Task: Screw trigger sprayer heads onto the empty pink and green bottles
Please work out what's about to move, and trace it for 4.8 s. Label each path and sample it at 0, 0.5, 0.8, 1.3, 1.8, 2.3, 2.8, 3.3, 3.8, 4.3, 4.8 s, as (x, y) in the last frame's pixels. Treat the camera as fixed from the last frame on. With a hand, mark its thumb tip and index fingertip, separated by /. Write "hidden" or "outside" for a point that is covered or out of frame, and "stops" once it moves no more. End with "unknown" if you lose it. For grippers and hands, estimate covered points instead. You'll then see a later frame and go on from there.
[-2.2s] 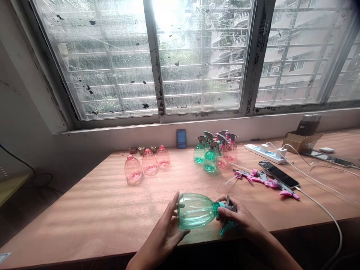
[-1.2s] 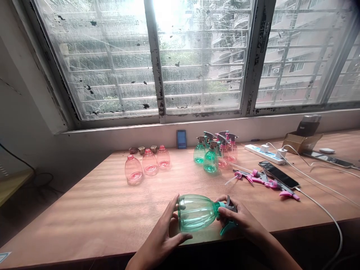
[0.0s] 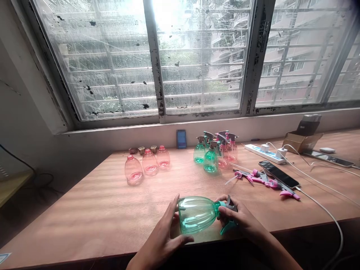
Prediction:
left hand: (189, 239)/(179, 195) (190, 239)/(179, 195) (190, 242)/(180, 194) (187, 234)/(180, 194) (188, 235)/(180, 194) (188, 234)/(179, 193) (189, 238)/(177, 194) (188, 237)/(177, 194) (188, 233)/(178, 194) (187, 230)/(180, 194) (186, 228)/(181, 194)

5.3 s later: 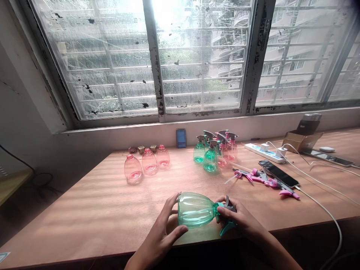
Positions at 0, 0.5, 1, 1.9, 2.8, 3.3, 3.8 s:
left hand: (185, 226)/(180, 194) (187, 230)/(178, 192) (185, 228)/(177, 194) (188, 231)/(183, 196) (186, 225)/(179, 193) (186, 228)/(177, 192) (187, 233)/(178, 194)

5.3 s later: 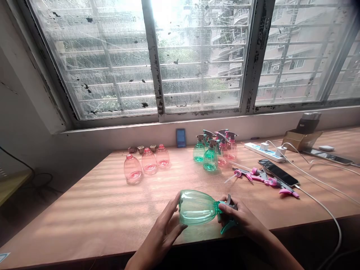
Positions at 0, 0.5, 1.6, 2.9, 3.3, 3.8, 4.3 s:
green spray bottle with teal trigger head: (201, 207) (200, 207) (200, 206) (201, 206) (201, 204) (201, 207) (202, 215)
left hand: (184, 224)/(179, 194) (184, 225)/(179, 194) (183, 223)/(180, 196) (181, 218)/(184, 210) (179, 216)/(182, 208) (184, 222)/(182, 210) (189, 243)/(179, 202)

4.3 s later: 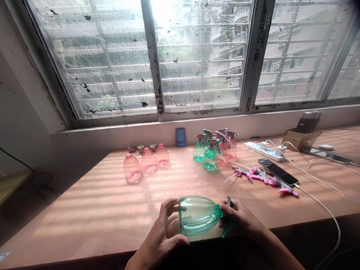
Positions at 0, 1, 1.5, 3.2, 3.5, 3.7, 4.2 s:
green spray bottle with teal trigger head: (201, 214) (200, 213) (199, 212) (253, 149) (247, 149) (247, 151) (246, 157)
left hand: (189, 242)/(179, 201) (185, 231)/(182, 198) (190, 245)/(174, 191) (185, 221)/(179, 191) (183, 218)/(180, 194) (184, 220)/(182, 195) (171, 199)/(167, 182)
right hand: (220, 204)/(221, 214) (218, 211)/(217, 206) (219, 214)/(216, 204) (292, 149)/(293, 150) (260, 135)/(263, 135) unknown

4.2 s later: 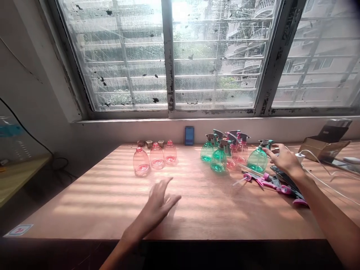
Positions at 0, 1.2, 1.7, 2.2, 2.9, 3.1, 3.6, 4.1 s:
translucent pink bottle: (141, 162) (178, 200) (179, 203) (184, 206) (183, 209) (187, 210) (199, 205) (200, 207)
pink and grey trigger sprayer head: (252, 178) hidden (246, 177) (233, 184) (247, 182) (238, 191) (231, 203) (234, 208)
left hand: (177, 194)/(174, 177) (180, 215)/(172, 185) (181, 226)/(176, 191) (180, 226)/(173, 188) (176, 228)/(176, 191) (178, 229)/(177, 192) (192, 225)/(184, 187) (188, 226)/(182, 188)
right hand: (265, 147)/(272, 146) (237, 185)/(234, 174) (246, 181)/(238, 169) (230, 185)/(232, 189) (240, 186)/(247, 178) (232, 193)/(238, 181) (223, 204)/(223, 199) (224, 210)/(220, 202)

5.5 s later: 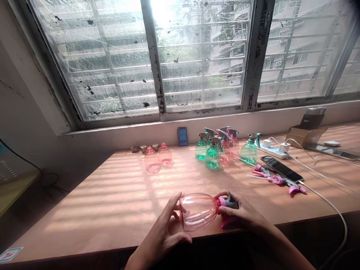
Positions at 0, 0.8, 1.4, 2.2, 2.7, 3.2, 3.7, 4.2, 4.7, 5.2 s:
left hand: (189, 238)/(181, 194) (188, 237)/(180, 192) (188, 230)/(182, 193) (187, 232)/(178, 192) (187, 234)/(179, 192) (187, 234)/(179, 192) (185, 228)/(180, 192) (185, 228)/(180, 192) (187, 232)/(181, 193) (186, 232)/(180, 193)

